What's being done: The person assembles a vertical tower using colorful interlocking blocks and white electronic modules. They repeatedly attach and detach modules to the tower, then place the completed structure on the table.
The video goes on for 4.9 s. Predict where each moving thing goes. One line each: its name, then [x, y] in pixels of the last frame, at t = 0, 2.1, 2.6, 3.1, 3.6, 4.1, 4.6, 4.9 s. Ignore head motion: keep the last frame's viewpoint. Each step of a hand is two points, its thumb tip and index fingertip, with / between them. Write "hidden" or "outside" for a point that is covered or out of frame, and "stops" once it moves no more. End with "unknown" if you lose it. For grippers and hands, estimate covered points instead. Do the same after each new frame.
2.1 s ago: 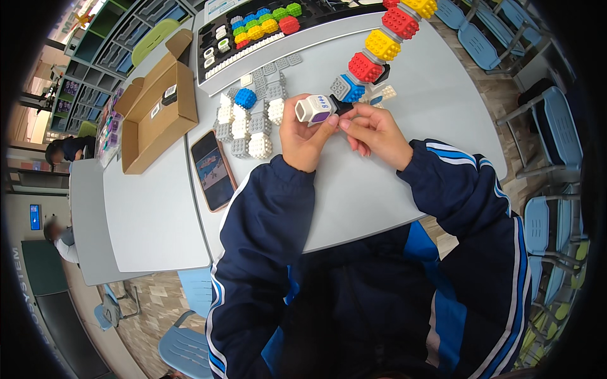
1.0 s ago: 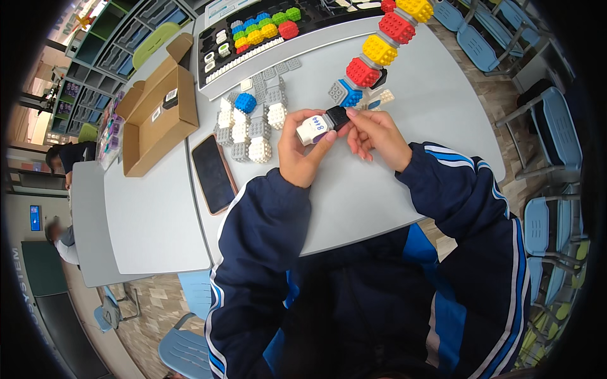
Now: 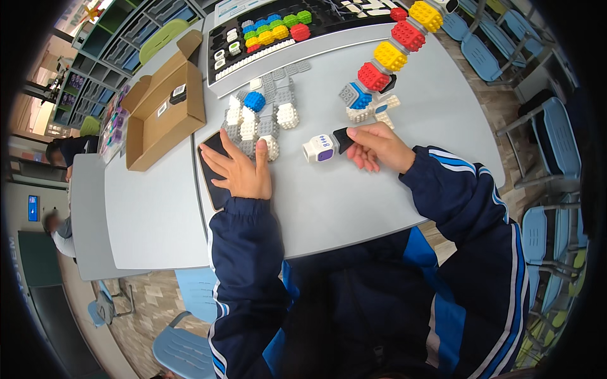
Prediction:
white module with purple face and black connector: [326, 145] [328, 146] [328, 145] [327, 157] [333, 154] [352, 150] stops
small gray connector plate: [348, 95] [348, 95] [348, 95] [348, 95] [348, 95] [349, 95] [329, 110] [318, 119]
left hand: [263, 140]/[221, 133] [324, 168]/[322, 146] [322, 170]/[315, 145] [325, 171]/[313, 141] [331, 163]/[321, 135] [363, 105]/[340, 98] [347, 96]/[338, 106] [306, 110]/[326, 125]
right hand: [350, 129]/[353, 156] [350, 131]/[353, 157] [351, 131]/[350, 157] [348, 141]/[354, 164] [356, 121]/[358, 129] [371, 98]/[352, 111] [370, 96]/[358, 108] [365, 107]/[351, 114]

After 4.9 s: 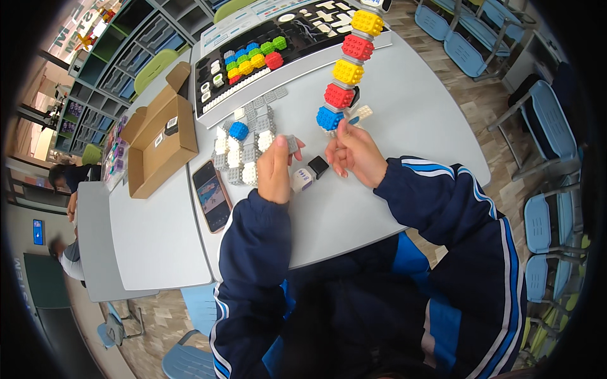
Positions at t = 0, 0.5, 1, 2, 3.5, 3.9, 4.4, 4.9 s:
white module with purple face and black connector: [308, 174] [305, 176] [302, 178] [300, 179] [319, 181] [303, 177] [302, 151] [315, 139]
small gray connector plate: [291, 144] [314, 165] [317, 167] [316, 168] [327, 182] [313, 169] [314, 140] [317, 130]
left hand: [279, 138]/[301, 148] [306, 159]/[307, 151] [323, 186]/[307, 154] [313, 180]/[305, 165] [320, 188]/[314, 194] [313, 179]/[301, 164] [314, 153]/[289, 136] [320, 143]/[293, 122]
right hand: [334, 127]/[324, 135] [317, 176]/[308, 158] [327, 170]/[311, 158] [319, 169]/[308, 158] [332, 184]/[325, 176] [317, 166]/[315, 167] [330, 135]/[329, 135] [337, 113]/[322, 118]

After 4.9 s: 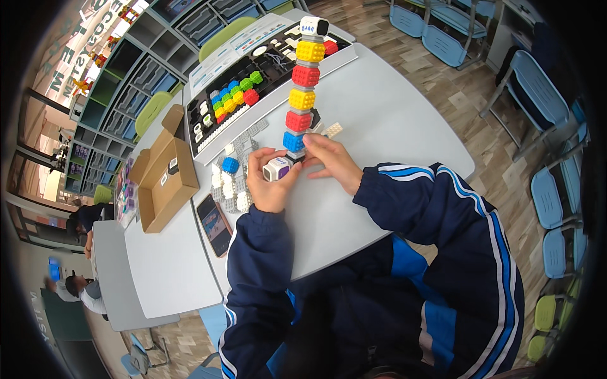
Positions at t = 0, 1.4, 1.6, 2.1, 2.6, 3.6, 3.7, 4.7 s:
white module with purple face and black connector: [281, 167] [265, 146] [260, 138] [230, 140] [292, 215] [294, 222] stops
tower of red, yellow and blue blocks: [302, 99] [296, 113] [286, 114] [301, 89] [349, 184] [330, 179] stops
small gray connector plate: [295, 155] [288, 145] [276, 143] [249, 142] [311, 221] stops
left hand: [300, 166]/[273, 151] [282, 155]/[261, 119] [267, 148]/[256, 129] [235, 143]/[228, 129] [301, 232]/[290, 197] [306, 239]/[292, 207] [305, 239]/[292, 207] [289, 238]/[294, 205]
right hand: [307, 138]/[299, 143] [303, 104]/[286, 89] [295, 109]/[283, 99] [306, 100]/[285, 85] [366, 199]/[339, 189] [332, 224]/[317, 208] [333, 223]/[318, 208] [338, 224]/[319, 206]

